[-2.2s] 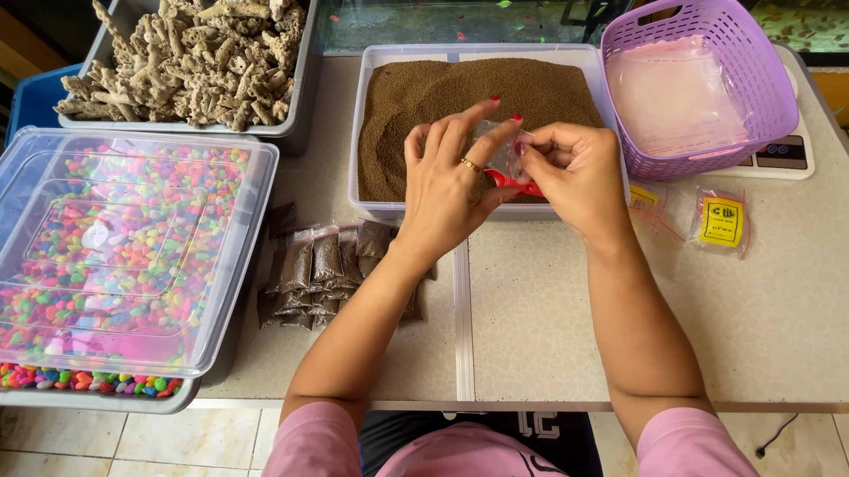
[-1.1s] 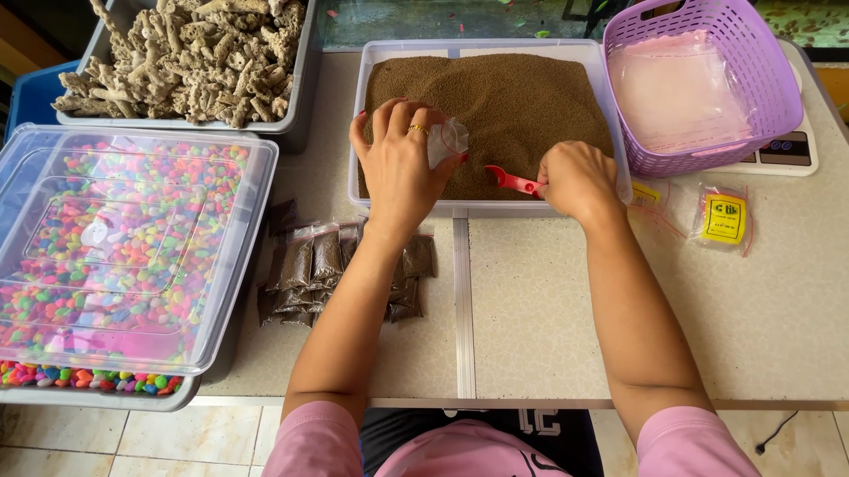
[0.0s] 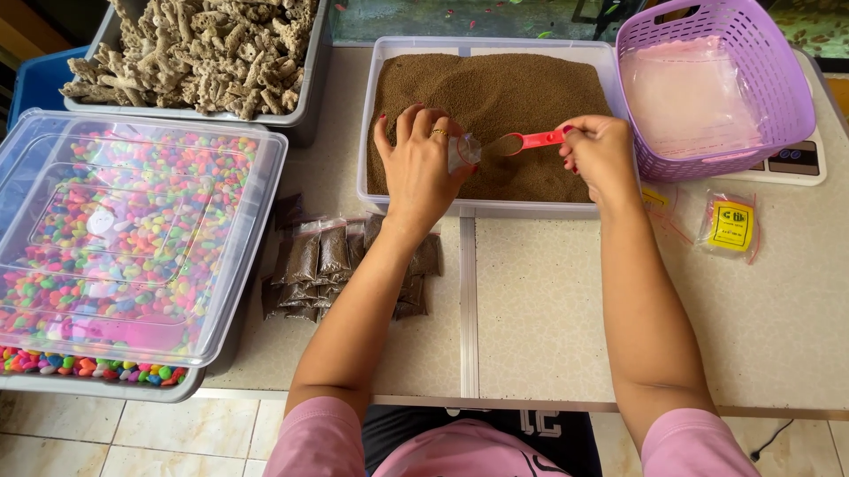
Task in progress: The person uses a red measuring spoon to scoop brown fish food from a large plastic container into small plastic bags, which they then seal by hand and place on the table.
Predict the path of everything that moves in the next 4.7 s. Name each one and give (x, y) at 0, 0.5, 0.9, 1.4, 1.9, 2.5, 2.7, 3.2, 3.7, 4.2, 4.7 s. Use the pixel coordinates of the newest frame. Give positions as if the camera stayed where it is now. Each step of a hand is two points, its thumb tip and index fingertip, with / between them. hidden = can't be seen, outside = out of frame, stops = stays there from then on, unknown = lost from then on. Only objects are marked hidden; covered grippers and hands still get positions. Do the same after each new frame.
red measuring spoon: (531, 140) (540, 129) (531, 138) (527, 139) (519, 138) (546, 118) (520, 147) (520, 157) (541, 137) (539, 129) (533, 136)
small clear zip bag: (462, 151) (468, 154) (476, 157) (480, 155) (477, 151) (464, 135) (462, 136) (465, 140) (465, 144) (475, 152) (481, 155)
left hand: (464, 171)/(455, 140) (475, 170)/(462, 142) (486, 175)/(472, 142) (495, 177)/(478, 141) (499, 170)/(477, 135) (484, 154)/(456, 126) (480, 153)/(452, 124) (480, 162)/(457, 128) (477, 165)/(459, 131) (485, 174)/(469, 141) (494, 176)/(478, 142)
right hand: (567, 131)/(559, 129) (583, 119)/(573, 114) (570, 125)/(560, 119) (561, 127)/(550, 121) (547, 126)/(540, 123) (579, 112)/(570, 111) (545, 135)/(535, 134) (537, 146)/(528, 146) (574, 126)/(567, 124) (578, 118)/(568, 116) (565, 125)/(553, 123)

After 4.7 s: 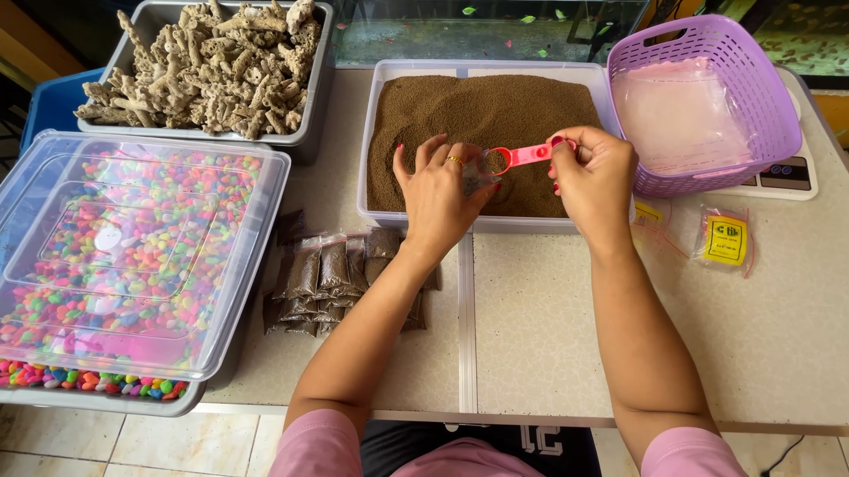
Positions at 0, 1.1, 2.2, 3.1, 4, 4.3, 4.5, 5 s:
red measuring spoon: (525, 155) (545, 131) (520, 172) (545, 138) (518, 154) (510, 155) (508, 158) (539, 152)
small clear zip bag: (478, 172) (476, 160) (462, 152) (469, 159) (478, 168) (478, 167) (476, 168) (467, 149)
left hand: (490, 193)/(474, 160) (497, 176)/(474, 149) (484, 170)/(459, 135) (484, 180)/(463, 143) (496, 187)/(478, 150) (497, 186)/(478, 149) (499, 186)/(479, 149) (497, 158)/(468, 134)
right hand: (558, 143)/(546, 142) (584, 127)/(575, 122) (541, 162)/(531, 163) (582, 131)/(574, 127) (550, 143)/(539, 141) (543, 145)/(533, 145) (540, 147)/(530, 150) (570, 137)/(562, 136)

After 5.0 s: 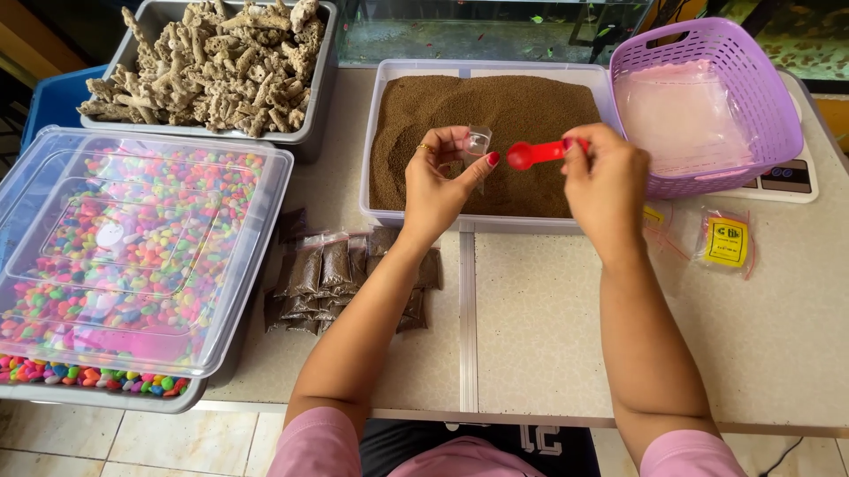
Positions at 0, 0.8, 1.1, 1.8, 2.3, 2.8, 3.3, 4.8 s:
red measuring spoon: (544, 152) (533, 201) stops
small clear zip bag: (471, 150) (493, 166) (507, 170) (509, 175) (516, 174) (509, 175) (512, 181) (515, 165)
left hand: (501, 159)/(472, 135) (523, 174)/(489, 152) (512, 160)/(497, 149) (496, 155)/(493, 153) (506, 161)/(505, 155) (502, 157)/(503, 157) (505, 161)/(505, 164) (526, 190)/(511, 178)
right hand: (573, 139)/(566, 137) (483, 187)/(489, 173) (499, 193)/(493, 168) (524, 159)/(527, 156) (527, 154)/(530, 156) (516, 162)/(521, 154) (516, 164)/(519, 165) (533, 147)/(533, 149)

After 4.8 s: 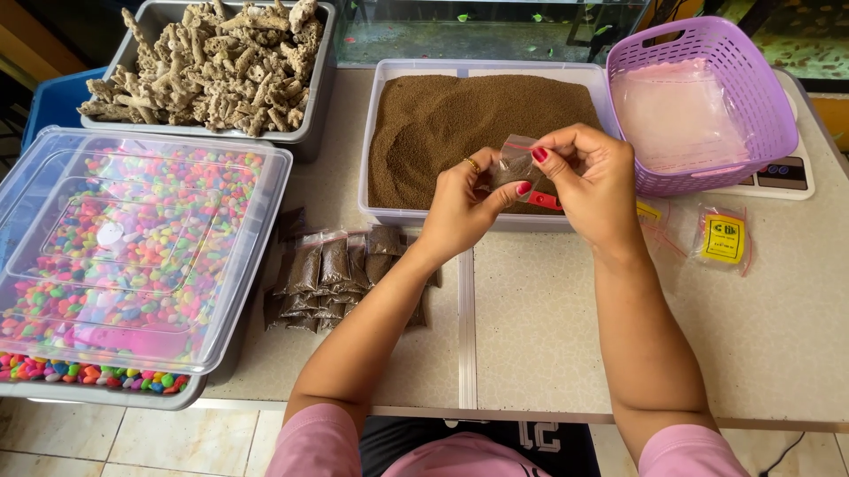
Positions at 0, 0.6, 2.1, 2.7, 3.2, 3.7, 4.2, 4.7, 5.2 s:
small clear zip bag: (516, 163) (515, 172) (445, 183) (362, 261) hidden hidden hidden (378, 256) (378, 256)
small clear zip bag: hidden hidden hidden (653, 255) (653, 255) (653, 255) (653, 271) (714, 267) (704, 227)
left hand: (527, 187)/(512, 176) (525, 194)/(509, 184) (445, 211)/(437, 187) (389, 270)/(382, 242) (411, 278)/(389, 244) (410, 281)/(412, 267) (413, 287)/(417, 280) (430, 295)/(435, 286) (510, 302)/(513, 294)
right hand: (534, 145)/(534, 147) (519, 159)/(520, 143) (642, 101)/(641, 111) (742, 106)/(720, 127) outside/(832, 163) (681, 245)/(695, 234) (669, 297)/(666, 290) (721, 279)/(726, 266) (725, 233)/(719, 232)

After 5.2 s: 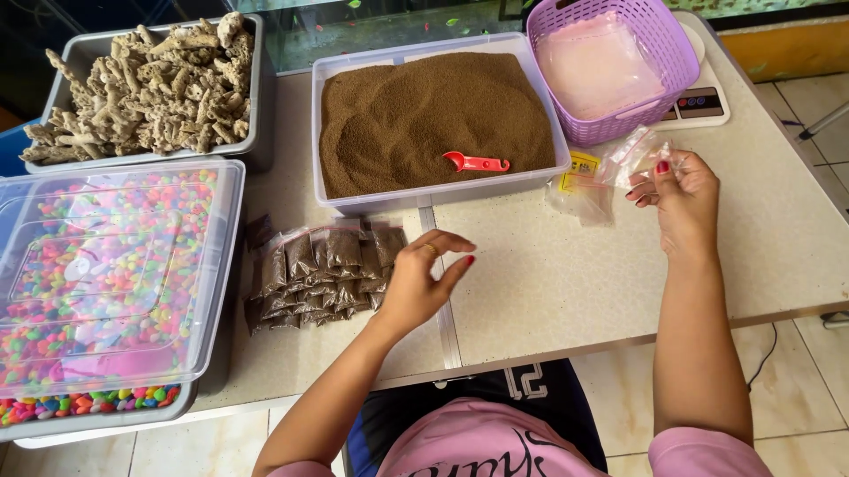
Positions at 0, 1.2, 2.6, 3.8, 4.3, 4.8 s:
small clear zip bag: (634, 158) (427, 197) (452, 204) (444, 207) (461, 203) (456, 199)
left hand: (470, 258)/(472, 250) (433, 192)/(433, 187) (459, 212)/(453, 217) (450, 206)/(441, 208) (470, 218)/(458, 219) (464, 212)/(460, 201)
right hand: (656, 161)/(652, 161) (450, 215)/(447, 198) (463, 202)/(463, 203) (451, 217)/(447, 202) (465, 209)/(474, 207) (468, 202)/(474, 200)

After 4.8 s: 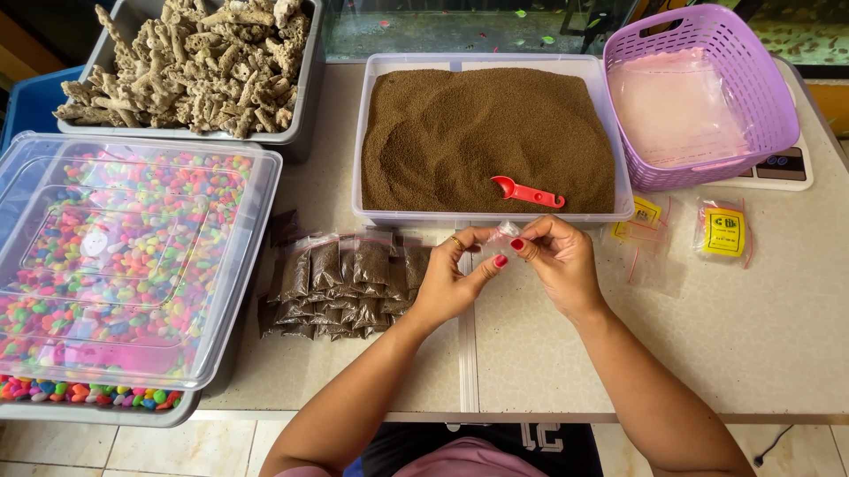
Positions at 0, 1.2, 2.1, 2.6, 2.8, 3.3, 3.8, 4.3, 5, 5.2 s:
red measuring spoon: (528, 193) (528, 193) (528, 193) (528, 193) (528, 193) (528, 193) (528, 193) (526, 192) (529, 150) (509, 167)
small clear zip bag: (503, 240) (495, 244) (495, 247) (501, 242) (500, 241) (506, 254) (489, 254) (461, 208) (442, 148) (450, 157)
left hand: (508, 253)/(504, 240) (498, 246)/(491, 231) (481, 237)/(490, 234) (491, 252)/(489, 236) (484, 245)/(485, 234) (516, 281)/(510, 243) (507, 273)/(498, 237) (483, 219)/(462, 182) (468, 159)/(445, 122) (476, 173)/(457, 134)
right hand: (511, 239)/(517, 238) (500, 249)/(508, 249) (507, 252)/(507, 235) (516, 239)/(516, 232) (521, 234)/(520, 227) (516, 251)/(517, 242) (524, 233)/(525, 230) (549, 200)/(553, 189) (544, 142)/(536, 142) (526, 161)/(516, 159)

